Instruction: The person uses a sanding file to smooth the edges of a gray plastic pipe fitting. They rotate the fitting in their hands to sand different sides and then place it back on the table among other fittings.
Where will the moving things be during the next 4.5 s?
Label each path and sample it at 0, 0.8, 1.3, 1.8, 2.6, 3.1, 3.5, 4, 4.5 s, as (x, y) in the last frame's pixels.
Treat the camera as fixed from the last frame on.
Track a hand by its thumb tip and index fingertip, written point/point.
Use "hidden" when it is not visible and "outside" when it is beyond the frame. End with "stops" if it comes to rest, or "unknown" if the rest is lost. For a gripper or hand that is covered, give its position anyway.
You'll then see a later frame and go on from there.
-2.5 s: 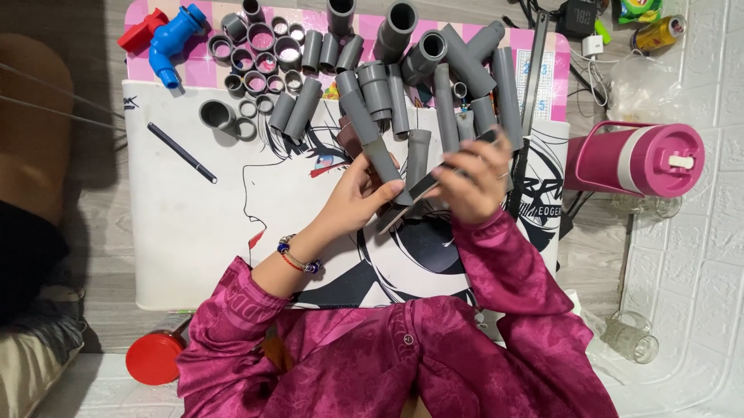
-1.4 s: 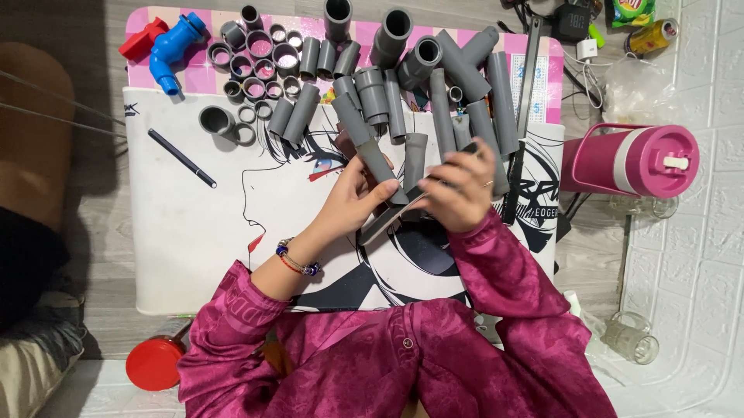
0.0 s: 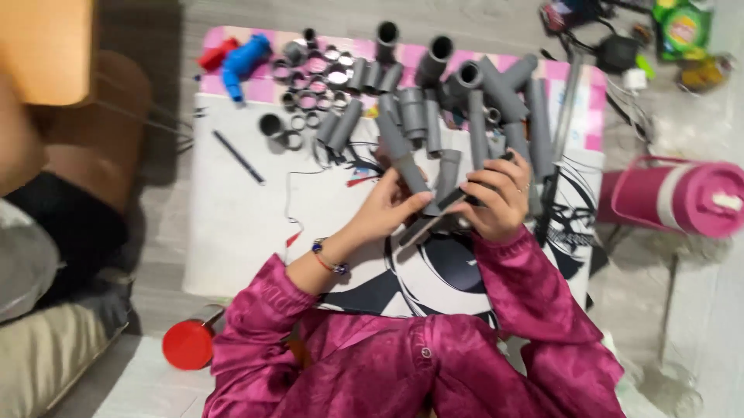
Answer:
long black sanding file: (448, 203) (451, 219) (453, 217) (457, 208) (462, 204) (463, 201) (457, 210) (449, 222) (457, 214)
right hand: (446, 207)/(459, 184) (441, 223)/(455, 201) (444, 220)/(460, 199) (450, 212)/(463, 197) (456, 207)/(467, 193) (466, 200)/(469, 192) (465, 199)/(470, 195) (469, 195)/(472, 189) (471, 193)/(475, 185)

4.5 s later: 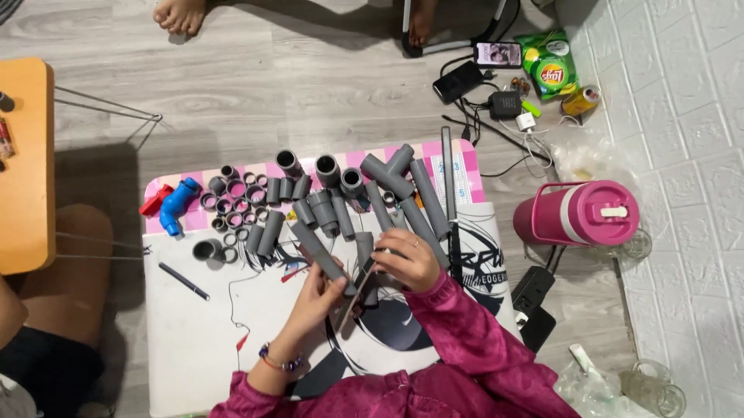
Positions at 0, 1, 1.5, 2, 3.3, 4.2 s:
long black sanding file: (363, 284) (354, 271) (355, 281) (350, 295) (351, 295) (342, 307)
right hand: (370, 264)/(372, 256) (362, 257)/(364, 240) (365, 275)/(370, 256) (360, 289)/(371, 272) (361, 289)/(366, 264) (353, 299)/(361, 273)

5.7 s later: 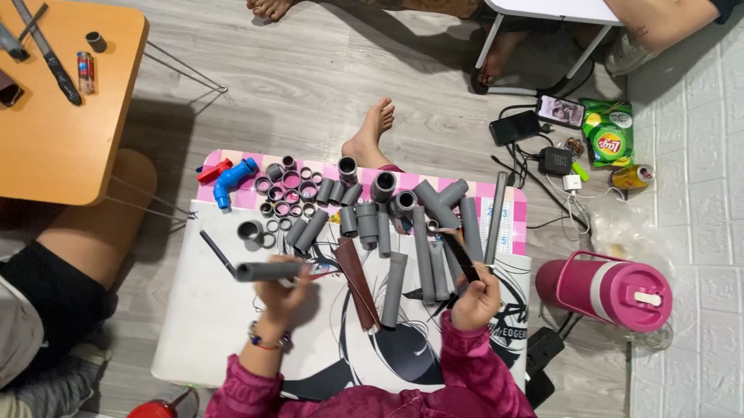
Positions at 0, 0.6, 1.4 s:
gray plastic pipe fitting: (272, 271) (145, 277) (217, 263)
long black sanding file: (462, 258) (460, 240) (446, 252)
left hand: (309, 271)/(294, 259) (176, 258)/(155, 258) (260, 257)/(243, 246)
right hand: (476, 286)/(466, 277) (451, 277)/(444, 268) (439, 281)/(439, 274)

